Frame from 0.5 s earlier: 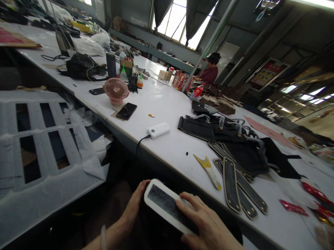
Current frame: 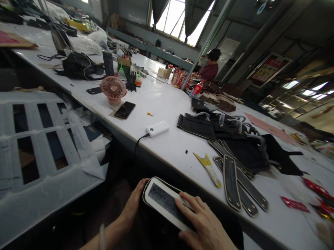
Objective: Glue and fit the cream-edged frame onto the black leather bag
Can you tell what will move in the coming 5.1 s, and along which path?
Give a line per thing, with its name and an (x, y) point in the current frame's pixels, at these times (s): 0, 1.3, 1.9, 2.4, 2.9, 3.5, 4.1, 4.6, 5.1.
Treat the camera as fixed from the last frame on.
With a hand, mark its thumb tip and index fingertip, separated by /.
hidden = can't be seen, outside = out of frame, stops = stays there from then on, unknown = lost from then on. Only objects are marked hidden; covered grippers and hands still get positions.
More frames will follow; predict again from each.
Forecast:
black leather bag: (157, 224) (157, 227) (160, 227) (187, 235) (188, 245) (194, 244) (188, 245) outside (193, 249)
cream-edged frame: (176, 208) (179, 212) (179, 212) (185, 209) (174, 207) (181, 207) stops
left hand: (143, 181)/(150, 179) (143, 182)/(151, 180) (148, 180)/(153, 179) (175, 213)/(188, 208) (189, 230)/(202, 226) (192, 235)/(207, 235) (189, 218)/(207, 233) (190, 219)/(209, 235) (198, 237)/(212, 238)
right hand: (186, 233)/(176, 199) (176, 217)/(171, 200) (176, 209)/(171, 202) (198, 204)/(192, 199) (203, 220)/(190, 215) (206, 217)/(192, 207) (203, 216)/(190, 208) (205, 216)/(192, 208) (206, 216)/(194, 211)

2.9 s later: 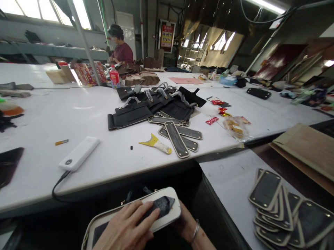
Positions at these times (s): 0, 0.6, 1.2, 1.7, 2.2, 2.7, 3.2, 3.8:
black leather bag: (159, 237) (166, 226) (162, 233) (165, 236) (167, 232) (168, 232) (165, 235) (154, 241)
cream-edged frame: (133, 221) (142, 211) (138, 216) (138, 215) (139, 215) (138, 216) (138, 218) (136, 223)
left hand: (150, 229)/(159, 211) (158, 225)/(169, 209) (148, 216)/(169, 207) (149, 216)/(171, 207) (164, 219)/(176, 203) (168, 218)/(176, 205) (174, 197)/(176, 203) (169, 190)/(176, 196)
right hand: (167, 195)/(160, 200) (171, 188)/(158, 191) (170, 188)/(158, 193) (171, 186)/(159, 192) (171, 187)/(161, 193) (172, 185)/(163, 193) (184, 197)/(180, 201) (175, 204)/(174, 205)

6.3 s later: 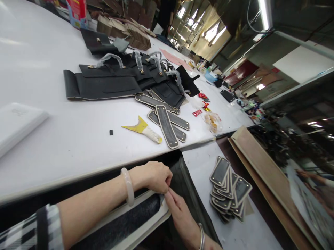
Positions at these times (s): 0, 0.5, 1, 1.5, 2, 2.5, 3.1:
black leather bag: (149, 237) outside outside outside outside outside outside
cream-edged frame: (123, 224) (110, 243) (115, 248) (120, 244) outside stops
left hand: (164, 191)/(167, 191) (154, 185)/(156, 177) outside/(63, 231) outside/(76, 234) outside/(60, 244) outside/(58, 247) outside/(59, 243)
right hand: (165, 192)/(158, 182) (167, 196)/(157, 183) outside/(128, 232) outside outside outside outside

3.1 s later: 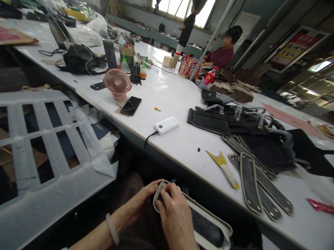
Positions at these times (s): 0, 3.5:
black leather bag: (159, 233) outside
left hand: (159, 185)/(166, 181) (212, 213)/(216, 221)
right hand: (163, 201)/(157, 189) (222, 204)/(207, 204)

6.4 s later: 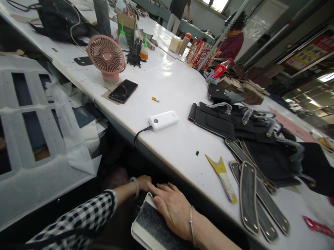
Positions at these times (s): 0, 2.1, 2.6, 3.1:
black leather bag: (141, 208) (178, 228) (180, 224) outside
cream-edged frame: (162, 233) (177, 240) (180, 244) (168, 223)

